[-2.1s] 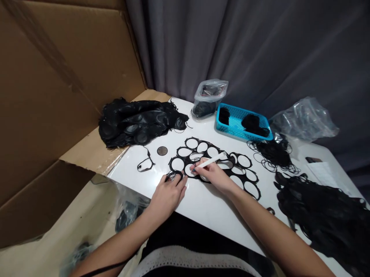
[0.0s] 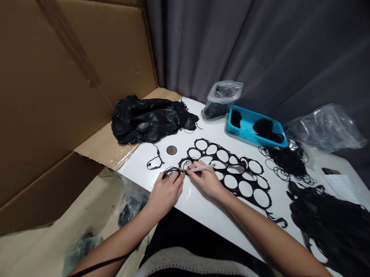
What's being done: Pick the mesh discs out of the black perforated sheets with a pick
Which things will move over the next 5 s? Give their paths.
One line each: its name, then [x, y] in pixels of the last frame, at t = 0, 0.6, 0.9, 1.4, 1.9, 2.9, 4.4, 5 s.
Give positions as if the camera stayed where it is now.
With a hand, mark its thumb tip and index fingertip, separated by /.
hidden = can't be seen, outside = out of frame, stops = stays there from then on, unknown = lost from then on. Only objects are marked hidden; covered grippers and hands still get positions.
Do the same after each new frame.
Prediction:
white pick tool: [201, 168] [272, 144] [262, 170] [311, 166] [311, 176] outside [278, 130] [295, 183]
black perforated sheet with empty holes: [228, 170] [228, 170] [228, 170] [228, 170] [228, 170] [228, 170] [241, 163] [293, 182]
bunch of thin black rings: [172, 172] [172, 171] [188, 165] [267, 173] hidden hidden hidden hidden
stack of black mesh discs: hidden hidden hidden hidden hidden [337, 145] [268, 129] [278, 134]
left hand: [181, 182]/[185, 175] [178, 181]/[184, 173] [203, 170]/[204, 158] [271, 192]/[284, 164] [229, 136]/[240, 132] [333, 146]/[330, 118] [228, 158]/[232, 152] [270, 157]/[263, 159]
right hand: [189, 170]/[191, 175] [244, 138]/[247, 145] [245, 175]/[254, 180] [284, 180]/[276, 179] [285, 166]/[278, 168] [347, 153]/outside [277, 127]/[283, 127] [272, 166]/[282, 173]

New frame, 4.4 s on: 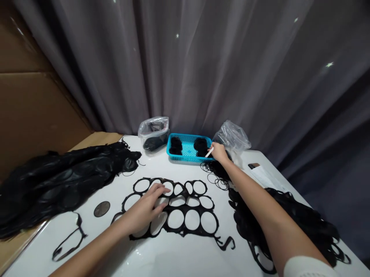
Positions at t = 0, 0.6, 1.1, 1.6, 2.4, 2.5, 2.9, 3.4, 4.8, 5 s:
white pick tool: [210, 152] [217, 212] hidden hidden [131, 167] [152, 160] [212, 190] [290, 237] [228, 189] [228, 189]
black perforated sheet with empty holes: [172, 208] [197, 217] hidden hidden hidden hidden hidden hidden hidden hidden
black perforated sheet with mesh discs: hidden hidden [85, 170] [87, 170] [107, 180] [128, 176] [155, 199] [196, 265] [173, 211] [173, 211]
left hand: [166, 202]/[171, 193] [189, 195]/[188, 197] [112, 171]/[113, 164] [101, 158]/[103, 160] [114, 168]/[108, 153] [115, 186]/[116, 168] [135, 193]/[141, 188] [151, 220]/[134, 218] [207, 222]/[211, 202] [206, 221]/[211, 201]
right hand: [209, 149]/[211, 149] [195, 203]/[209, 204] unknown

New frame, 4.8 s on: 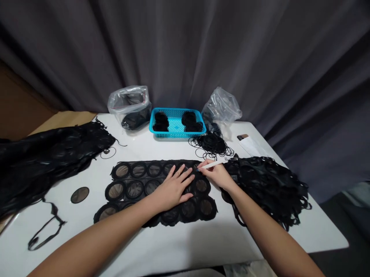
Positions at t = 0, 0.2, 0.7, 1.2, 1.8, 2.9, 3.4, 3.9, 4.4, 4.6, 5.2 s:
white pick tool: [213, 164] [212, 164] [215, 162] [222, 184] [218, 188] [227, 213] [249, 202] [242, 208] [208, 216] [207, 215] [224, 187]
left hand: [192, 195]/[196, 177] [191, 195]/[195, 177] [191, 194]/[195, 177] [192, 214]/[201, 196] [192, 212]/[201, 196] [192, 235]/[205, 218] [190, 242]/[204, 219] [177, 241]/[190, 216] [174, 244]/[186, 222] [174, 244]/[187, 223] [177, 236]/[187, 207]
right hand: [199, 168]/[201, 170] [200, 168]/[202, 170] [212, 159]/[209, 162] [206, 186]/[207, 191] [203, 190]/[203, 195] [211, 212]/[215, 221] [234, 193]/[228, 194] [226, 200]/[221, 198] [192, 217]/[197, 226] [191, 218]/[194, 226] [212, 184]/[209, 186]

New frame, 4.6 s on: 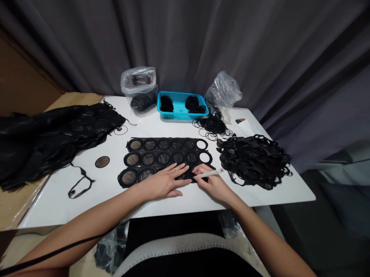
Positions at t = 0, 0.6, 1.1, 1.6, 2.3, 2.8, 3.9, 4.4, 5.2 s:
white pick tool: [209, 174] [223, 153] [204, 154] [204, 157] [197, 169] [209, 139] [192, 151] [192, 137] [182, 147]
left hand: [182, 196]/[192, 182] [185, 189]/[192, 170] [183, 180]/[191, 166] [183, 180]/[191, 166] [183, 179]/[192, 165] [186, 165]/[189, 152] [183, 165]/[188, 152] [172, 167]/[175, 152] [171, 169]/[175, 154]
right hand: [196, 177]/[198, 182] [213, 151]/[210, 154] [193, 157]/[193, 161] [193, 159]/[191, 161] [191, 163]/[187, 165] [201, 139]/[200, 142] [190, 145]/[187, 147] [184, 138]/[183, 142] [175, 149]/[173, 152]

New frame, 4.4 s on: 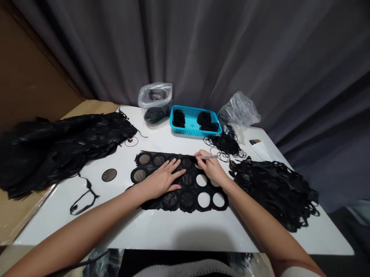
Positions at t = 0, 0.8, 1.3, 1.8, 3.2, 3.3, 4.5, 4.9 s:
white pick tool: [207, 157] [194, 166] [222, 158] [201, 178] [205, 200] [205, 199] [212, 199] [271, 197]
left hand: [182, 188]/[186, 171] [180, 189]/[186, 173] [180, 195]/[187, 178] [179, 205]/[187, 190] [177, 231]/[188, 213] [177, 231]/[188, 213] [183, 232]/[188, 210] [184, 217]/[190, 208]
right hand: [198, 158]/[197, 162] [186, 167]/[184, 170] [210, 158]/[206, 160] [190, 183]/[190, 186] [191, 206]/[190, 210] [191, 205]/[190, 209] [196, 202]/[193, 209] [243, 193]/[239, 192]

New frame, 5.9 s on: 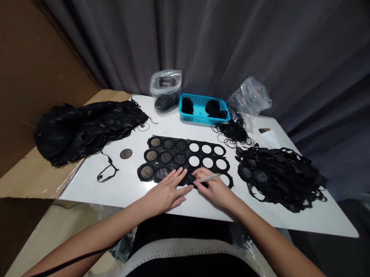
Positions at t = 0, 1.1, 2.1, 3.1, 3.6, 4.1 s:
white pick tool: [207, 178] [192, 171] [191, 155] [212, 136] [190, 139] [190, 139]
left hand: [183, 197]/[194, 187] [172, 204]/[181, 186] [174, 182]/[179, 167] [173, 185]/[178, 168] [172, 165]/[178, 153] [173, 166]/[179, 153]
right hand: [195, 183]/[193, 188] [181, 179]/[181, 181] [180, 160]/[180, 164] [198, 137]/[198, 142] [180, 145]/[182, 149] [180, 145]/[183, 148]

